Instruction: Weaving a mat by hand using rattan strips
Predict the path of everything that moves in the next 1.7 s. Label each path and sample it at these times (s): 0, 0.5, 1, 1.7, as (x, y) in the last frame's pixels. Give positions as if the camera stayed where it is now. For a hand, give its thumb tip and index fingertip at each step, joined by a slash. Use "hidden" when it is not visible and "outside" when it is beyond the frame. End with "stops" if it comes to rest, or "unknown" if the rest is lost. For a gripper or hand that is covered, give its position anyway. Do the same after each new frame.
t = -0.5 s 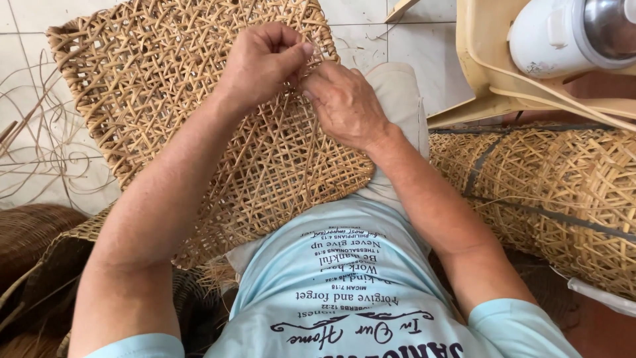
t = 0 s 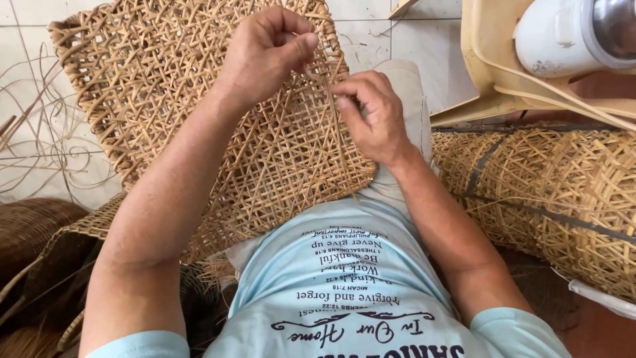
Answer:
thin rattan strip: (331, 97) (349, 65) (341, 61) (329, 77)
left hand: (309, 40)/(309, 42) (336, 76)/(332, 67) (336, 71)/(347, 57) (323, 70)/(318, 76)
right hand: (338, 99)/(330, 91) (360, 81)/(357, 66) (321, 130)/(353, 124) (358, 140)/(335, 137)

